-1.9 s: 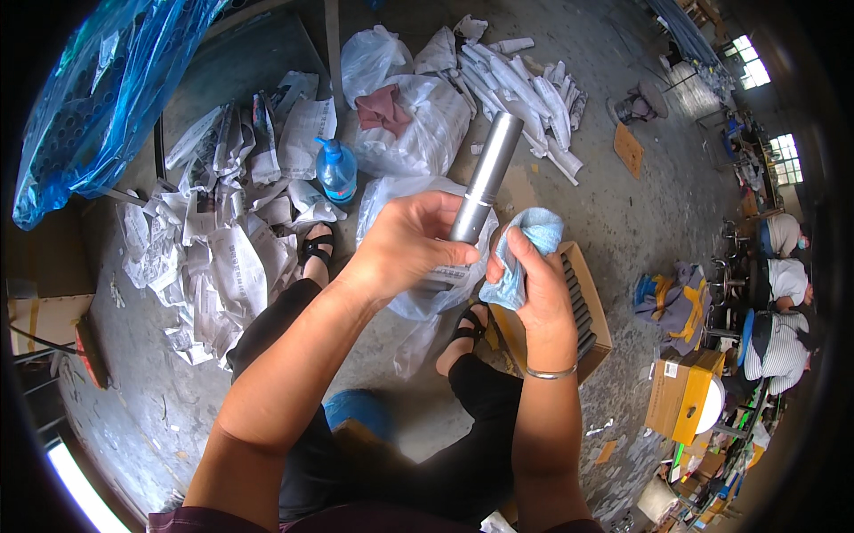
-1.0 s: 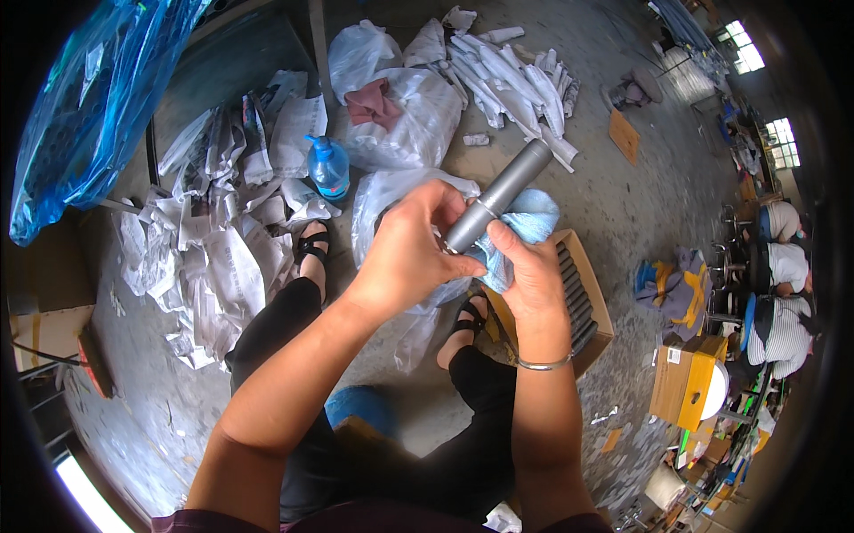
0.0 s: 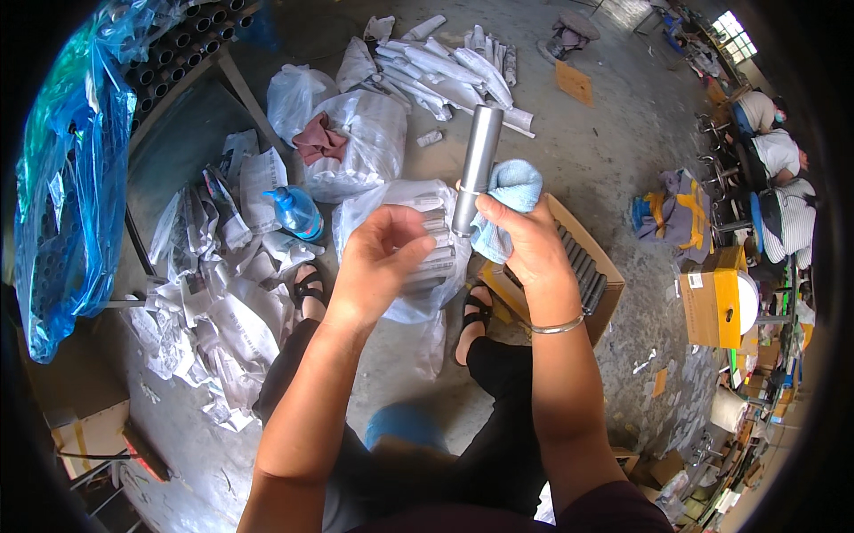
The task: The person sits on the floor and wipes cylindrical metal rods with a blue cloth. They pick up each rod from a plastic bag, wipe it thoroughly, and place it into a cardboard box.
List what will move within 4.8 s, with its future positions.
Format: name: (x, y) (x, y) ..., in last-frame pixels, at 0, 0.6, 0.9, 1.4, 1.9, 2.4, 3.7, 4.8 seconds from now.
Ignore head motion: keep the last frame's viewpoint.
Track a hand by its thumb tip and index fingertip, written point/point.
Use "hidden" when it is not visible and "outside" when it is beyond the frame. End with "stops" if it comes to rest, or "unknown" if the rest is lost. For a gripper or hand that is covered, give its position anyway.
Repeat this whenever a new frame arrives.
light blue cloth: (507, 203) (494, 201) (460, 224) (484, 222) (472, 218) (466, 220) (467, 213) (574, 314)
silver metal rod: (476, 171) (466, 169) (454, 174) (234, 143) (223, 147) (235, 136) (246, 125) (600, 287)
left hand: (428, 243)/(421, 224) (431, 244)/(422, 224) (402, 210)/(403, 192) (207, 187)/(220, 182) (193, 192)/(207, 191) (207, 185)/(215, 170) (269, 179)/(271, 172) (429, 255)/(427, 249)
right hand: (482, 200)/(483, 181) (469, 198)/(464, 181) (451, 201)/(448, 168) (485, 182)/(474, 167) (469, 179)/(458, 166) (464, 180)/(452, 170) (492, 169)/(454, 172) (572, 299)/(580, 297)

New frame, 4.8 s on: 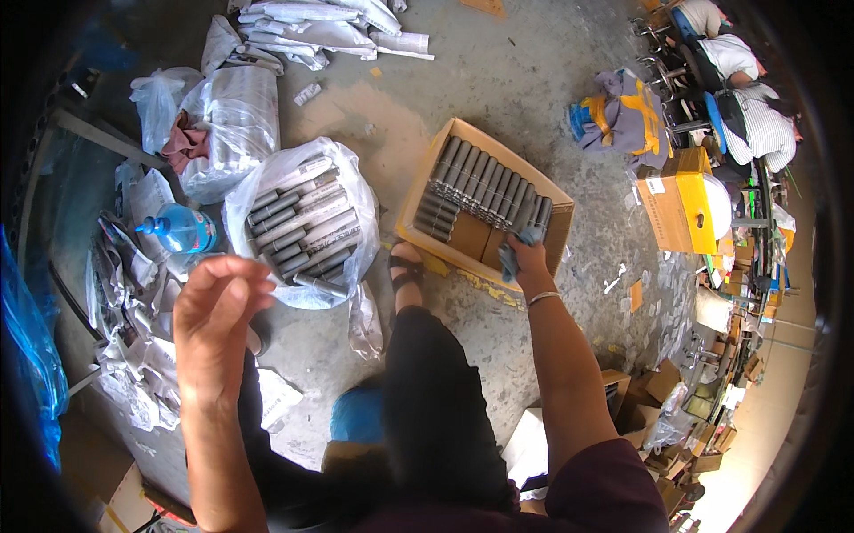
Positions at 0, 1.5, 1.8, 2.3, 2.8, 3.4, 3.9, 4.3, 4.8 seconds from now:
light blue cloth: (516, 252) (304, 259) (308, 256) (315, 250) (323, 211) (303, 127) (393, 84) (371, 140) (409, 122)
silver metal rod: hidden hidden hidden hidden (270, 240) (280, 256) (345, 176) (368, 183) (375, 198)
left hand: (241, 281)/(248, 267) (194, 273)/(204, 259) (204, 283)/(207, 265) (230, 274)/(225, 262) (257, 289)/(244, 262) (312, 326)/(312, 312) (330, 272)/(326, 271) (405, 275)/(391, 274) (389, 319)/(372, 310)
right hand: (510, 235)/(520, 231) (310, 249)/(309, 250) (308, 245)/(309, 242) (316, 245)/(313, 239) (321, 235)/(296, 208) (310, 88)/(237, 106) (367, 52)/(350, 50) (342, 90)/(330, 88) (369, 54)/(341, 70)

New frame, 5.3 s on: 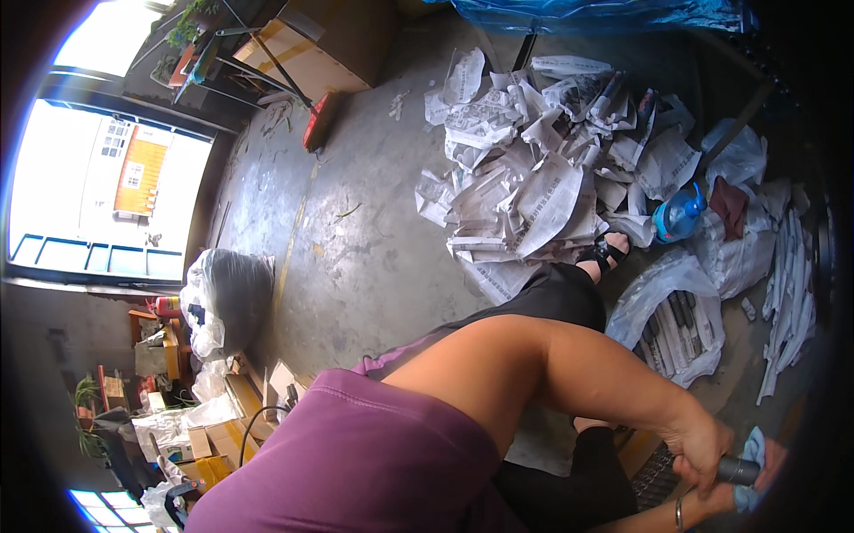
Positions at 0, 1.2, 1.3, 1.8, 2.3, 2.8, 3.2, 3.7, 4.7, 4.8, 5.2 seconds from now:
light blue cloth: (751, 469) (759, 452) (761, 447) (762, 427) (723, 398) (714, 416) (706, 402) (725, 388) (716, 417) (729, 421) (730, 430)
silver metal rod: (734, 470) (752, 452) (753, 446) (749, 432) (743, 417) (735, 401) hidden hidden (749, 379) (769, 375) (772, 381)
left hand: (695, 497)/(693, 482) (737, 460)/(716, 467) (728, 458)/(715, 451) (744, 405)/(761, 369) (786, 343)/(782, 327) (780, 411)/(781, 399) (787, 361)/(780, 355) (786, 320)/(777, 322) (807, 324)/(800, 329) (800, 326)/(801, 342) (767, 411)/(772, 405)

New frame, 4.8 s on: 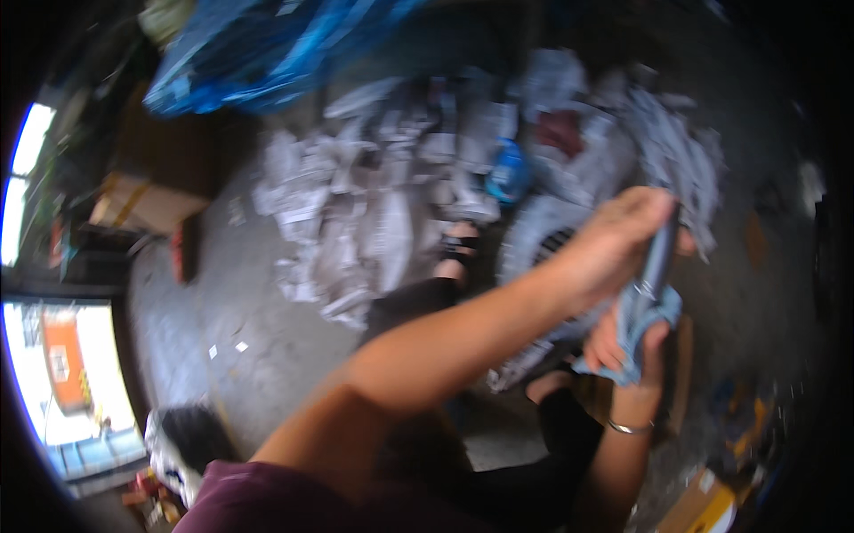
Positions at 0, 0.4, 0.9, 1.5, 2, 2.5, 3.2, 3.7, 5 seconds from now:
light blue cloth: (640, 330) (657, 330) (649, 330) (701, 301) (716, 326) (692, 311) (637, 319) (627, 317) (620, 317)
silver metal rod: (657, 264) (673, 260) (672, 261) (677, 267) (684, 327) (716, 290) (662, 265) (647, 251) (637, 225)
left hand: (661, 195)/(681, 205) (681, 296)/(689, 280) (675, 298)/(688, 285) (663, 298)/(663, 278) (660, 323)/(653, 342) (652, 329)/(653, 301) (665, 260)/(674, 248) (652, 255)/(661, 230) (640, 232)/(647, 216)
right hand: (672, 336)/(617, 322) (691, 295)/(639, 288) (689, 286)/(642, 279) (738, 307)/(706, 268) (756, 330)/(736, 302) (706, 306)/(683, 271) (638, 314)/(617, 301) (624, 316)/(615, 290) (611, 313)/(611, 288)

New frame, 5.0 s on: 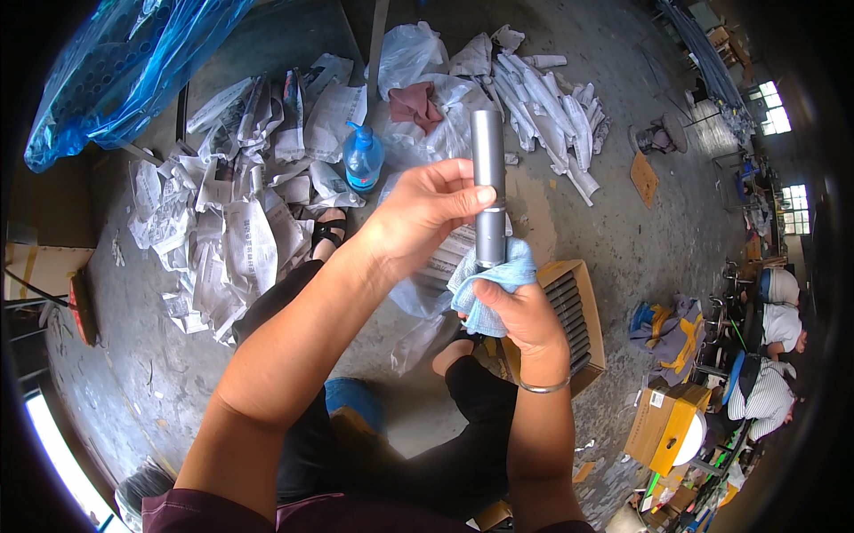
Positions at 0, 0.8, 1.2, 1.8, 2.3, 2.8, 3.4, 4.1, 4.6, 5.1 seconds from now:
light blue cloth: (491, 284) (515, 268) (503, 242) (551, 242) (578, 380) (557, 387) (561, 380) (573, 371) (579, 370) (559, 386)
silver metal rod: (490, 189) (488, 193) (504, 193) (578, 212) (600, 353) (576, 368) (578, 363) (585, 362) (582, 361) (575, 368)
left hand: (490, 196)/(499, 178) (500, 206)/(492, 185) (474, 188)/(475, 174) (499, 202)/(498, 178) (503, 226)/(506, 219) (509, 262)/(491, 248) (519, 287)/(489, 262) (506, 287)/(472, 261) (497, 289)/(462, 271) (498, 299)/(467, 280)
right hand: (477, 283)/(476, 257) (484, 268)/(497, 242) (473, 265)/(499, 224) (524, 259)/(522, 239) (586, 361)/(585, 362) (555, 378)/(562, 388) (559, 372)/(567, 379) (573, 369)/(582, 366) (572, 368)/(581, 367) (560, 378)/(562, 382)

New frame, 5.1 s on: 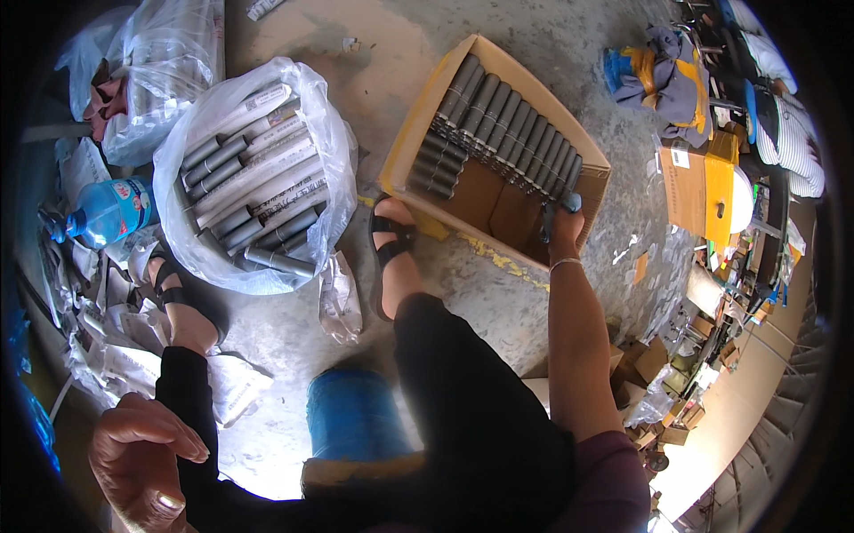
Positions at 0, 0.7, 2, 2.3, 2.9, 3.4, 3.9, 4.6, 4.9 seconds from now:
light blue cloth: (563, 211) (549, 192) (293, 217) (268, 240) hidden hidden hidden hidden hidden
silver metal rod: hidden hidden (246, 234) (249, 238) hidden hidden (106, 457) (102, 492) hidden
left hand: (172, 498)/(160, 413) (193, 501)/(179, 417) (201, 520)/(183, 431) (185, 515)/(164, 424) (73, 409)/(68, 390) outside (172, 414)/(158, 380) (182, 460)/(149, 395) outside/(235, 497)
right hand: (559, 202)/(564, 203) (538, 182)/(552, 176) (261, 249)/(261, 248) (280, 243)/(267, 230) unknown

